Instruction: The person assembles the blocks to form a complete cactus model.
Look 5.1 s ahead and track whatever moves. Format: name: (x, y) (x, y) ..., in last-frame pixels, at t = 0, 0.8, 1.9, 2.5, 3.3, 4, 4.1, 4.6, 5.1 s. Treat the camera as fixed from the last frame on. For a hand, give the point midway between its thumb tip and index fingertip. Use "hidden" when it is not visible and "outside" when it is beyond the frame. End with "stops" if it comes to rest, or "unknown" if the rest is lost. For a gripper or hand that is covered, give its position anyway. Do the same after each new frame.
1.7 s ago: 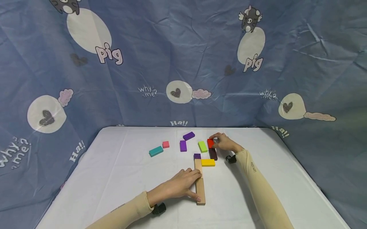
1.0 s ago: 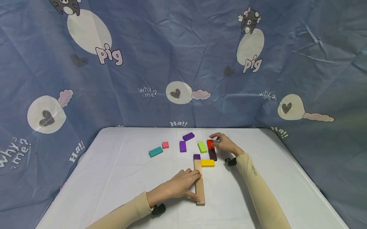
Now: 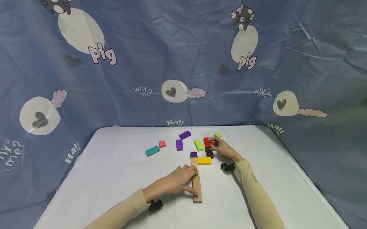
left hand: (196, 182) (196, 142) (196, 145) (192, 144) (190, 146) (190, 144) (188, 139) (181, 135) (180, 135)

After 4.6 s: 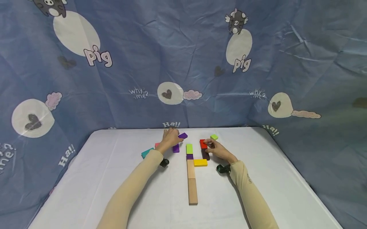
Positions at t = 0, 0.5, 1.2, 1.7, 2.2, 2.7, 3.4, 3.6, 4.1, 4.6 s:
left hand: (177, 137) (176, 137) (175, 131) (176, 135) (181, 136) (185, 137) (186, 138) (188, 143) (190, 161) (189, 161)

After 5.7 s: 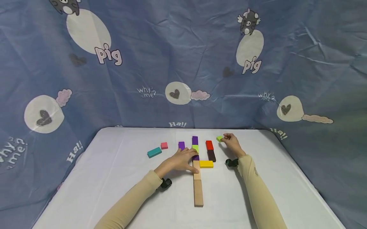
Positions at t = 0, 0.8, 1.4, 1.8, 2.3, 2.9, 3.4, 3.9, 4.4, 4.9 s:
small lime green square block: (220, 138) (215, 136) (214, 136) (209, 135) (198, 134) (194, 134) stops
right hand: (218, 137) (213, 135) (213, 135) (207, 135) (196, 133) (193, 135) (193, 135) (201, 133) (206, 142) (206, 148)

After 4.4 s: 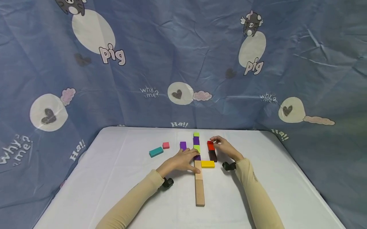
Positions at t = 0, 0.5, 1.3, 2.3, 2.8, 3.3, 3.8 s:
long bright purple block: (183, 146) (183, 146) (184, 147) (184, 150) (186, 151) stops
left hand: (197, 163) (196, 162) (181, 145) (180, 148) (182, 151) stops

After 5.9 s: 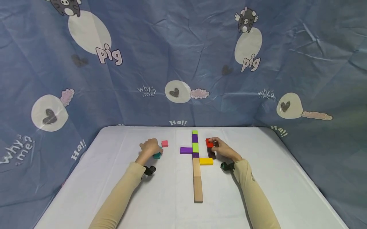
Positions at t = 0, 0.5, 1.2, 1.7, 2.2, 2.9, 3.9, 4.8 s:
long teal block: (157, 153) (157, 152) (169, 153) (176, 144) (178, 142) stops
left hand: (156, 151) (156, 151) (166, 152) (173, 143) (175, 140) (176, 141) (162, 143) (161, 137)

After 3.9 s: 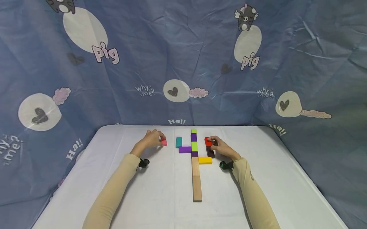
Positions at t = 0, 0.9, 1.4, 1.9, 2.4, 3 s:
small pink square block: (163, 142) (163, 143) (162, 141) (166, 139) (176, 135) (179, 135)
left hand: (161, 143) (160, 136) (157, 141) (160, 138) (170, 134) (174, 135)

